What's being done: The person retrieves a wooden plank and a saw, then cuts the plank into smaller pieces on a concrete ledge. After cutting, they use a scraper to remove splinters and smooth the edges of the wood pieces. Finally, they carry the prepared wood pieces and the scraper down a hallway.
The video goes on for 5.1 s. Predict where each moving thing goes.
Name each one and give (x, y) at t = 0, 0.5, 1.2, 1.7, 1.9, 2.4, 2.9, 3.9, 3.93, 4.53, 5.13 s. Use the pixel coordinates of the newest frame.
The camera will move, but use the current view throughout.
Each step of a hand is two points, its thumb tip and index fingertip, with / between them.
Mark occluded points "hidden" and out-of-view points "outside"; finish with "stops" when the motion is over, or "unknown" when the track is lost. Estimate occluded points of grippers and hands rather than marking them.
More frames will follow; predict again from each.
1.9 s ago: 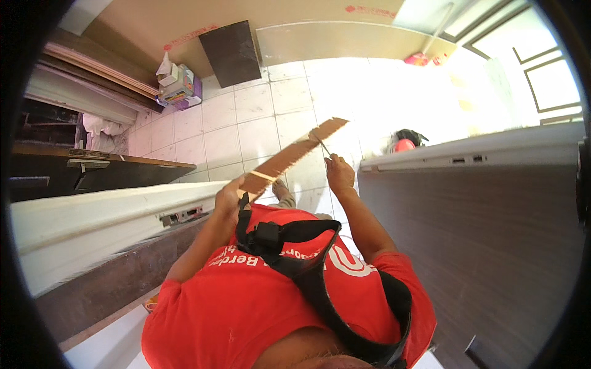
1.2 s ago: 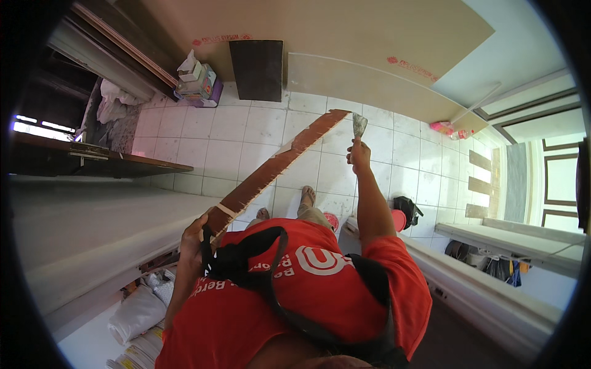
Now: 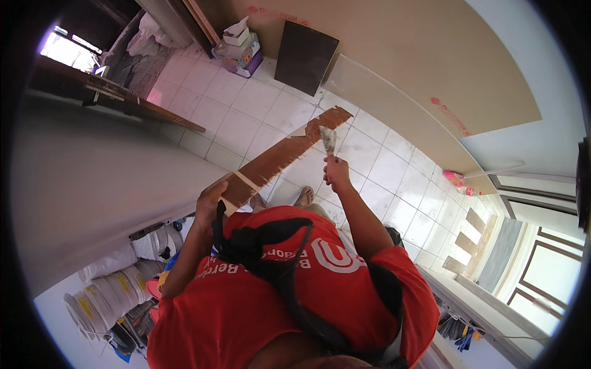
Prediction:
brown splintered plywood strip: (284, 155) (283, 150) (289, 151) (271, 147) (270, 149) (277, 160) (283, 149) (326, 93) (327, 93) (337, 80) (337, 80)
metal scraper: (330, 147) (303, 149) (318, 154) (282, 168) (266, 184) (286, 168) (309, 159) (333, 66) (338, 69) (331, 63) (341, 63)
left hand: (223, 181)/(236, 175) (235, 176)/(248, 169) (236, 174)/(248, 168) (230, 170)/(243, 167) (229, 169)/(240, 165) (233, 175)/(244, 171) (243, 166)/(253, 163) (292, 79)/(297, 86) (291, 76)/(297, 84) (299, 69)/(304, 78) (298, 68)/(304, 77)
right hand: (325, 154)/(319, 162) (303, 161)/(298, 170) (310, 160)/(306, 169) (295, 188)/(294, 177) (288, 193)/(283, 183) (296, 183)/(293, 176) (307, 171)/(307, 164) (326, 85)/(331, 89) (331, 86)/(336, 90) (330, 79)/(334, 79) (337, 80)/(339, 81)

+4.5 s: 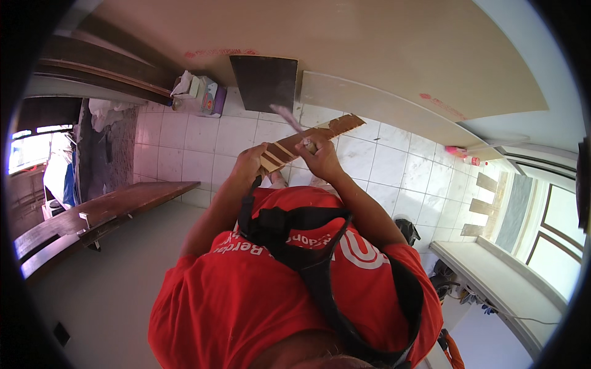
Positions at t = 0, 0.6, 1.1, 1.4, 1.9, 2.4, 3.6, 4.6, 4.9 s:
brown splintered plywood strip: (307, 140) (307, 138) (307, 120) (308, 113) (308, 112) (304, 130) (298, 123) (300, 129) (302, 131)
metal scraper: (295, 125) (306, 118) (295, 116) (308, 113) (340, 107) (312, 127) (311, 117) stops
left hand: (263, 143)/(272, 145) (261, 139)/(272, 143) (262, 131)/(271, 131) (265, 126)/(274, 124) (251, 130)/(260, 126) (261, 140)/(265, 136) (258, 133)/(260, 131) (258, 135)/(262, 133) (264, 137)/(268, 135)
right hand: (299, 148)/(303, 144) (306, 144)/(310, 141) (294, 142)/(298, 148) (299, 134)/(300, 143) (328, 119)/(324, 130) (308, 132)/(311, 136) (301, 135)/(305, 147) stops

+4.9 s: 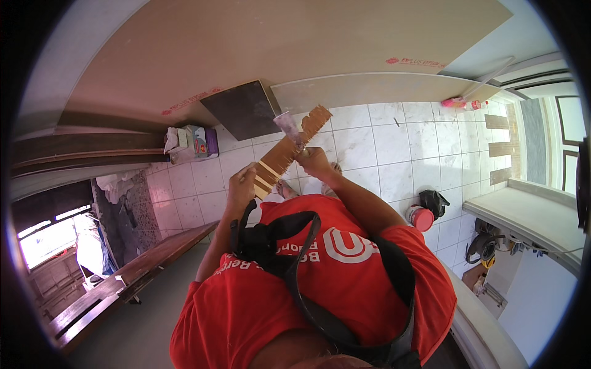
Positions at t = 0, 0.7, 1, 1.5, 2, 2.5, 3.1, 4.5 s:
brown splintered plywood strip: (287, 149) (286, 153) (287, 157) (294, 159) (291, 167) (282, 149) (282, 157) (280, 165)
metal scraper: (293, 134) (330, 127) (330, 124) (319, 143) (312, 148) (361, 124) (352, 123) (330, 133)
left hand: (253, 168)/(258, 165) (229, 178)/(238, 173) (230, 179)/(240, 174) (230, 182)/(239, 178) (235, 187)/(240, 180) (211, 166)/(219, 160) (194, 176)/(204, 169) (209, 183)/(217, 177)
right hand: (292, 154)/(299, 161) (322, 136)/(322, 146) (322, 141)/(324, 146) (316, 148)/(322, 147) (309, 150)/(316, 153) (351, 137)/(353, 142) (346, 140)/(348, 146) (323, 151)/(324, 156)

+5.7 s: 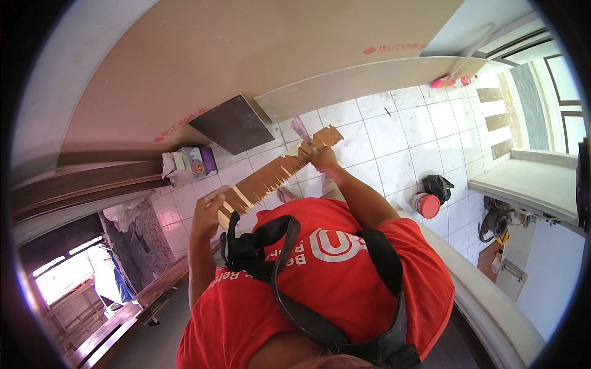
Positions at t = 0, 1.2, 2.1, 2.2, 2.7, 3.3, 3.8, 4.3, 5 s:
brown splintered plywood strip: (279, 171) (272, 166) (268, 168) (271, 168) (273, 165) (277, 167) (281, 159) (282, 161) (272, 156)
metal scraper: (305, 136) (316, 133) (271, 139) (278, 140) (305, 138) (281, 134) (307, 133) (294, 137) (300, 136)
left hand: (222, 196)/(229, 190) (214, 192)/(220, 186) (228, 188)/(232, 183) (228, 189)/(232, 184) (224, 188)/(229, 182) (237, 186)/(240, 181) (236, 182)/(240, 176) (234, 181)/(238, 175) (235, 176)/(238, 171)
right hand: (304, 154)/(310, 156) (308, 148)/(312, 154) (280, 158)/(286, 157) (282, 156)/(290, 158) (301, 153)/(304, 159) (284, 152)/(291, 162) (301, 148)/(305, 158) (302, 151)/(305, 149) (300, 155)/(305, 160)

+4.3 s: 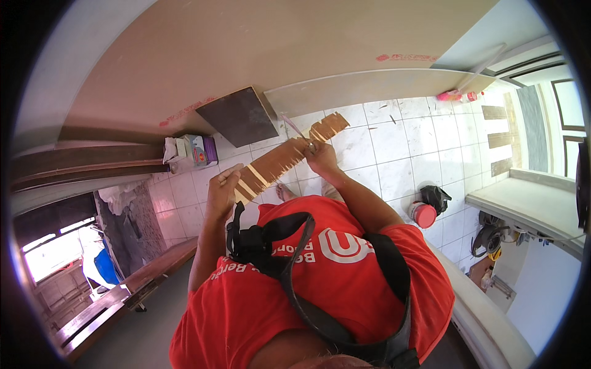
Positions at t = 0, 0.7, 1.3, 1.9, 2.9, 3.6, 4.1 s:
brown splintered plywood strip: (287, 156) (277, 150) (285, 152) (286, 157) (284, 150) (288, 144) (284, 141)
metal scraper: (300, 134) (306, 133) (310, 126) (315, 124) (282, 144) (278, 150) (284, 143)
left hand: (238, 172)/(242, 166) (239, 167)/(242, 163) (243, 169)/(246, 164) (242, 173)/(246, 168) (257, 161)/(259, 157) (260, 157)/(262, 154) (258, 152)/(260, 149)
right hand: (308, 148)/(310, 147) (304, 152)/(309, 157) (307, 146)/(310, 153) (308, 144)/(311, 149) (287, 166)/(291, 173) stops

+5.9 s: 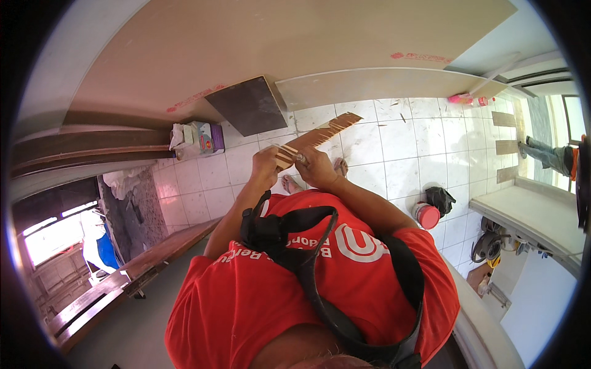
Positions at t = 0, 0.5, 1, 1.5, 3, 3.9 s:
brown splintered plywood strip: (312, 139) (296, 127) (299, 130) (303, 132) (286, 157) (281, 141)
metal scraper: (299, 157) (297, 138) (296, 130) (286, 128) (393, 132) (360, 128)
left hand: (275, 147)/(280, 146) (256, 146)/(260, 143) (267, 146)/(269, 142) (267, 148)/(268, 144) (187, 184)/(195, 177) (222, 145)/(227, 142)
right hand: (293, 161)/(297, 157) (303, 159)/(309, 159) (296, 150)/(300, 160) (292, 153)/(296, 155) (376, 135)/(375, 137) (357, 142)/(361, 147)

